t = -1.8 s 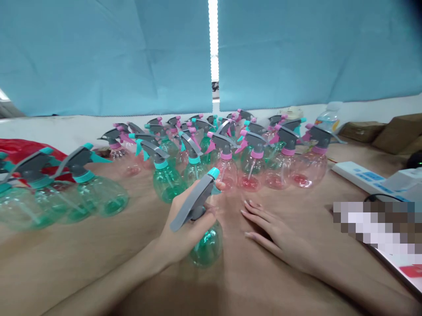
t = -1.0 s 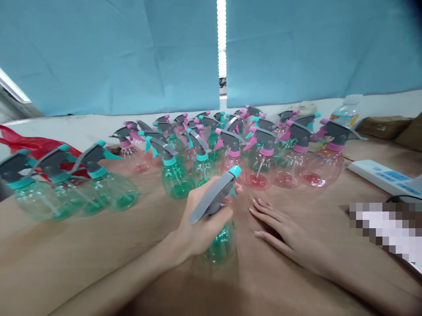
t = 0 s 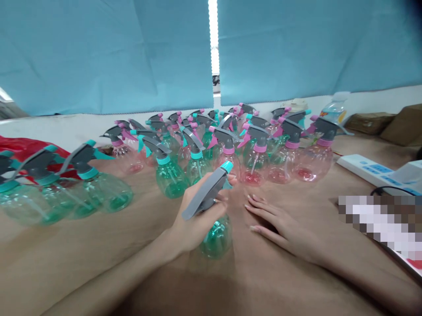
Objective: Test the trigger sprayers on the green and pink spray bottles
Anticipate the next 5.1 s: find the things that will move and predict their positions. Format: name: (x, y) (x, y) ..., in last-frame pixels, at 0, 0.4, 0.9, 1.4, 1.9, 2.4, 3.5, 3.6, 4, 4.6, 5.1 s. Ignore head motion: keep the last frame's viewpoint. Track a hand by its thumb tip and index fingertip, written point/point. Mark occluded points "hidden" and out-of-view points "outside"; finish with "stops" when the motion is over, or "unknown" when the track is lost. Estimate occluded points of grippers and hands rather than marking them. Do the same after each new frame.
left hand: (228, 204)/(236, 181) (228, 205)/(236, 182) (228, 204)/(236, 181) (226, 203)/(234, 182) (226, 205)/(236, 185) (222, 208)/(230, 197) (226, 202)/(236, 184) (226, 202)/(236, 185) (227, 200)/(236, 182) (226, 202)/(233, 190) (227, 200)/(233, 193)

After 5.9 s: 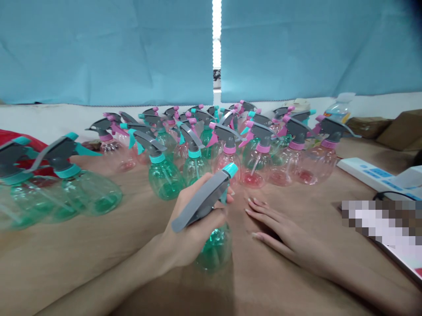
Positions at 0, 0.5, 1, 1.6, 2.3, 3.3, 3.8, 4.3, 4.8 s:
left hand: (227, 210)/(230, 203) (229, 204)/(232, 186) (229, 210)/(233, 205) (228, 210)/(236, 185) (226, 211)/(233, 196) (230, 211)/(242, 181) (232, 207)/(242, 185) (233, 207)/(241, 191) (226, 213)/(237, 203)

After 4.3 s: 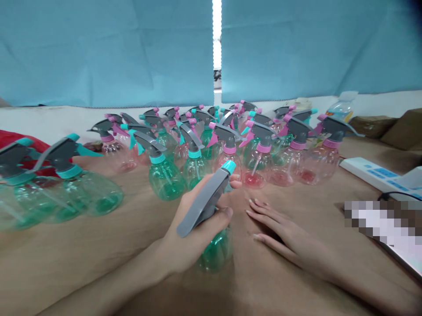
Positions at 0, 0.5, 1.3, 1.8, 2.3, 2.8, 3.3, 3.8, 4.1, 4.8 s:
green spray bottle with gray head: (211, 226) (209, 228) (213, 225) (210, 228) (178, 233) (108, 211) (119, 190) (125, 184) (126, 181) (125, 176)
green spray bottle with gray head: (162, 169) (162, 169) (162, 169) (162, 169) (162, 169) (162, 169) (162, 169) (163, 174) (164, 176) (168, 198)
left hand: (233, 208)/(241, 191) (226, 214)/(237, 204) (234, 207)/(238, 189) (238, 214)/(228, 172) (183, 252)/(179, 214) (108, 217)/(107, 200) (120, 192)/(119, 176) (127, 185)/(122, 168) (129, 183)/(121, 165) (132, 220)/(128, 189)
right hand: (256, 237)/(247, 213) (256, 237)/(246, 213) (255, 239)/(245, 214) (234, 278)/(226, 215) (176, 290)/(183, 217) (167, 201)/(175, 179) (151, 179)/(167, 157) (150, 180)/(162, 163) (146, 184)/(165, 167) (144, 214)/(172, 182)

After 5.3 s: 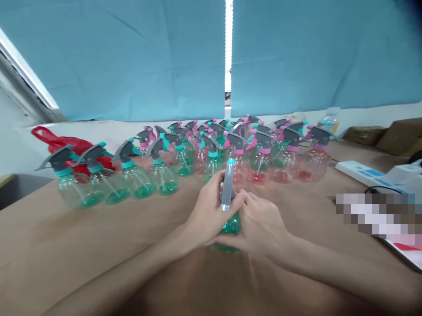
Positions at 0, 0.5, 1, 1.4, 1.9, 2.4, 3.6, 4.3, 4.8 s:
green spray bottle with gray head: (228, 214) (242, 199) (228, 188) (225, 188) (236, 186) (235, 186) (232, 189) stops
left hand: (244, 194)/(238, 174) (249, 184)/(256, 169) (238, 175)/(234, 174) (233, 177)/(236, 167) (241, 176)/(248, 168) (245, 176)/(252, 162) (241, 181)/(248, 173) stops
right hand: (207, 236)/(228, 207) (258, 214)/(252, 198) (259, 217)/(253, 196) (260, 217)/(253, 196) stops

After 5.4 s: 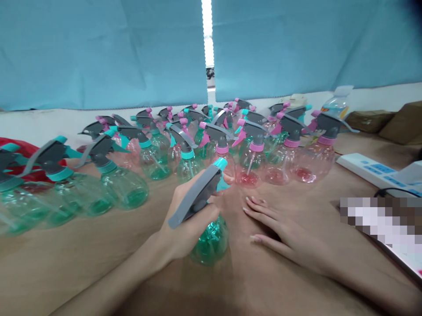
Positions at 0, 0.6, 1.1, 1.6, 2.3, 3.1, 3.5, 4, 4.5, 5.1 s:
left hand: (219, 205)/(227, 197) (219, 206)/(225, 197) (222, 211)/(233, 175) unknown

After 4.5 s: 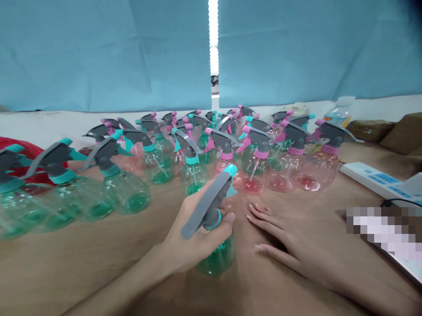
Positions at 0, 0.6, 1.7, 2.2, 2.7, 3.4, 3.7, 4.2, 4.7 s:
left hand: (234, 213)/(235, 190) (232, 221)/(238, 191) (226, 218)/(236, 202) (229, 218)/(241, 201) (233, 219)/(242, 180) (233, 221)/(243, 182) (231, 222)/(241, 187) (231, 220)/(244, 204) (229, 218)/(239, 207)

